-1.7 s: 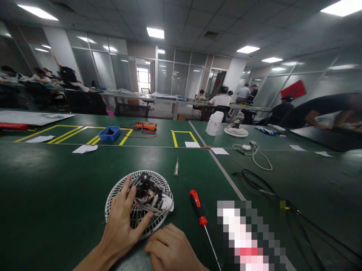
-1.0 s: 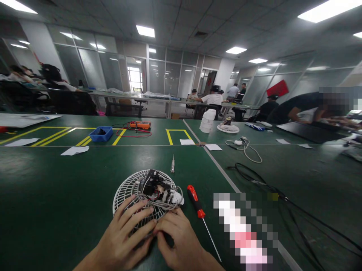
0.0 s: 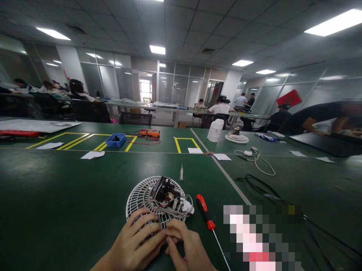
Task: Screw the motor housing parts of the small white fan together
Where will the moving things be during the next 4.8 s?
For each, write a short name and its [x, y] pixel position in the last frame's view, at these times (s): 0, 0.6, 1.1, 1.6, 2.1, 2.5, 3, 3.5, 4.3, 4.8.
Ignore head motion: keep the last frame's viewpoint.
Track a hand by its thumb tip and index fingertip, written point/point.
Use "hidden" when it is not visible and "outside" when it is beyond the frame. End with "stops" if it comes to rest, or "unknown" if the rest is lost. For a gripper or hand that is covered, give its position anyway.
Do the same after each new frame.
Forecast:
red and black screwdriver: [210, 224] [210, 224] [210, 224] [209, 219] [204, 223] [196, 214] [197, 207] [195, 208] [196, 209] [201, 209]
left hand: [158, 235]/[165, 235] [151, 232]/[158, 236] [151, 232]/[157, 236] [151, 228]/[157, 229] [152, 226]/[156, 232] [149, 222]/[156, 221] [147, 219]/[153, 214] [148, 219]/[155, 214] [148, 221]/[152, 210] [149, 222]/[150, 204]
right hand: [169, 239]/[164, 227] [196, 218]/[191, 225] [210, 198]/[207, 198] [203, 206]/[206, 192] [201, 202]/[206, 187] [207, 199]/[205, 195] [209, 199]/[210, 198] [208, 200]/[209, 199] [213, 204]/[211, 196] [217, 204]/[217, 197]

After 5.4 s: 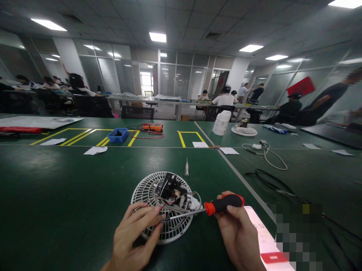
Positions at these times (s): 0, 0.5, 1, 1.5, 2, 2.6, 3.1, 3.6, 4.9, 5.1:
red and black screwdriver: [210, 209] [209, 208] [211, 210] [210, 210] [208, 208] [204, 206] [205, 202] [205, 206] [216, 202] [215, 202]
left hand: [157, 221]/[159, 207] [157, 219]/[161, 206] [157, 219]/[164, 204] [158, 219]/[160, 200] [157, 218]/[164, 218] [163, 220]/[171, 222] [167, 213]/[166, 196] [162, 210]/[164, 207] [166, 205]/[153, 181] [166, 201]/[156, 179]
right hand: [228, 202]/[227, 195] [227, 201]/[227, 194] [229, 204]/[231, 194] [228, 204]/[231, 195] [225, 201]/[226, 194] [215, 193]/[216, 197] [218, 195]/[216, 197] [213, 195]/[214, 198] [223, 198]/[230, 196] [223, 198]/[230, 195]

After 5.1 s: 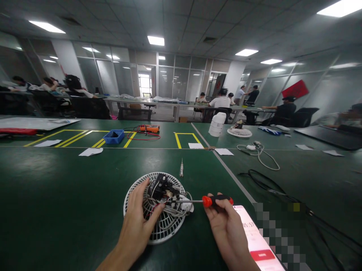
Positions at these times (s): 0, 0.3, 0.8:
small white fan grille with motor assembly: [156, 204] [153, 206] [149, 210]
left hand: [159, 201]/[149, 179] [153, 206]/[144, 185] [145, 214]/[138, 194]

